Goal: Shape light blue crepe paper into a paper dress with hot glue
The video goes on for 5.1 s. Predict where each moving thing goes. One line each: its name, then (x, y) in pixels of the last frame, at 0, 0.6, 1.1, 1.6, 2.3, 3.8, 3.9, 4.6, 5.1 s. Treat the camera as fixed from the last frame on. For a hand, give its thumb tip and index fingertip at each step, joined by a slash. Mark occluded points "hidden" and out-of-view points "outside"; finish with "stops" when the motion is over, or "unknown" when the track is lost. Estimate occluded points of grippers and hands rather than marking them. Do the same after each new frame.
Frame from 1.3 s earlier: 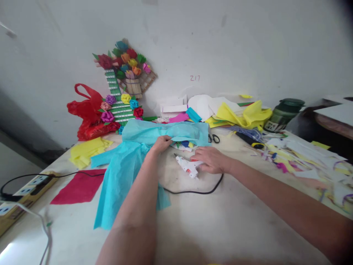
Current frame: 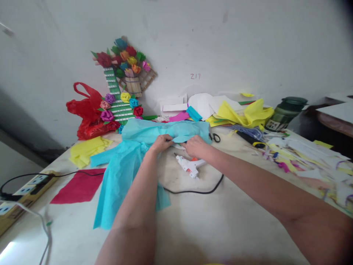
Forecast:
right hand: (186, 149)/(183, 145) (185, 149)/(182, 146) (189, 150)/(183, 148) (187, 147)/(189, 148) (192, 147)/(188, 148) (189, 143)/(182, 143) (188, 144)/(182, 144) (184, 150)/(181, 150) (184, 150)/(181, 151)

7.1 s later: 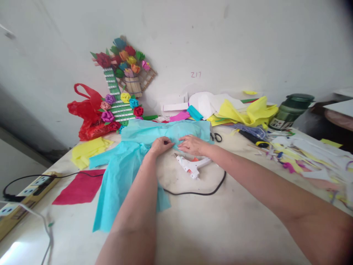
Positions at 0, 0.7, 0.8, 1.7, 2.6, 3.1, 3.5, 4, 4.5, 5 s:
left hand: (173, 144)/(171, 146) (173, 144)/(168, 141) (173, 145)/(168, 142) (172, 148)/(168, 141) (168, 140)/(167, 135) (175, 144)/(168, 131) (174, 142)/(168, 132) (173, 142)/(168, 134) (171, 143)/(166, 135) (172, 140)/(171, 134)
right hand: (180, 149)/(179, 151) (178, 148)/(173, 144) (178, 148)/(173, 144) (178, 151)/(174, 144) (184, 151)/(180, 149) (182, 150)/(177, 146) (179, 152)/(176, 147) (178, 149)/(173, 144) (176, 150)/(173, 146) (180, 148)/(176, 144)

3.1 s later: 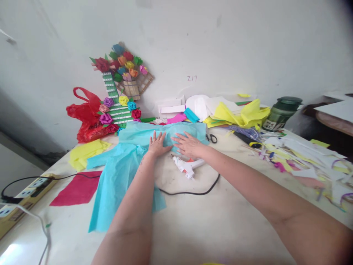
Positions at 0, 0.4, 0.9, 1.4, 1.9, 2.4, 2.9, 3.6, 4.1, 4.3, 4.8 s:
left hand: (172, 146)/(165, 133) (171, 144)/(165, 134) (170, 144)/(165, 135) (168, 144)/(163, 137) (169, 142)/(168, 136) (160, 135)/(163, 134) (182, 141)/(178, 141) (185, 148)/(187, 140) (181, 143)/(184, 142) stops
right hand: (178, 151)/(174, 147) (176, 153)/(173, 148) (174, 150)/(170, 146) (173, 151)/(170, 147) (176, 149)/(172, 145) (190, 137)/(188, 136) (206, 143)/(207, 146) (202, 150)/(199, 151) (194, 151)/(189, 152) (191, 151)/(185, 150) (191, 152)/(184, 149)

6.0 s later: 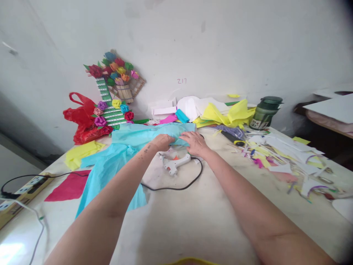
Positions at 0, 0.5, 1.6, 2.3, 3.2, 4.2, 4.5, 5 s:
white hot glue gun: (172, 164) (172, 164) (171, 164) (178, 154) (179, 146) (179, 145) (180, 144) (183, 143)
right hand: (187, 145)/(179, 137) (184, 144)/(181, 144) (182, 161)/(179, 157) (187, 156)/(183, 155) (179, 151)/(183, 146) (179, 151)/(182, 147) (180, 151)/(183, 147) (183, 150)/(187, 146)

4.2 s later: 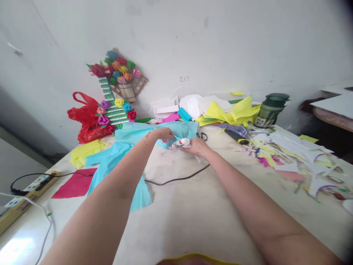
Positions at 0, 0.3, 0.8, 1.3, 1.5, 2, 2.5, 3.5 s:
right hand: (182, 150)/(185, 146) (182, 149)/(186, 146) (186, 149)/(190, 144) (182, 150)/(187, 145) (182, 150)/(187, 145) (187, 148)/(193, 143) stops

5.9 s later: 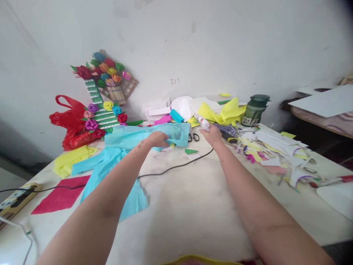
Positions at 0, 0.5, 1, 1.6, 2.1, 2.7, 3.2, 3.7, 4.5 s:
white hot glue gun: (204, 123) (203, 139) (204, 141) (206, 144) stops
right hand: (200, 129)/(202, 128) (205, 143)/(209, 138) (187, 144)/(188, 134) (174, 144)/(173, 141) (175, 144)/(172, 143) (174, 147)/(171, 145) (174, 146)/(171, 146) (174, 148)/(174, 150) (175, 149)/(174, 151)

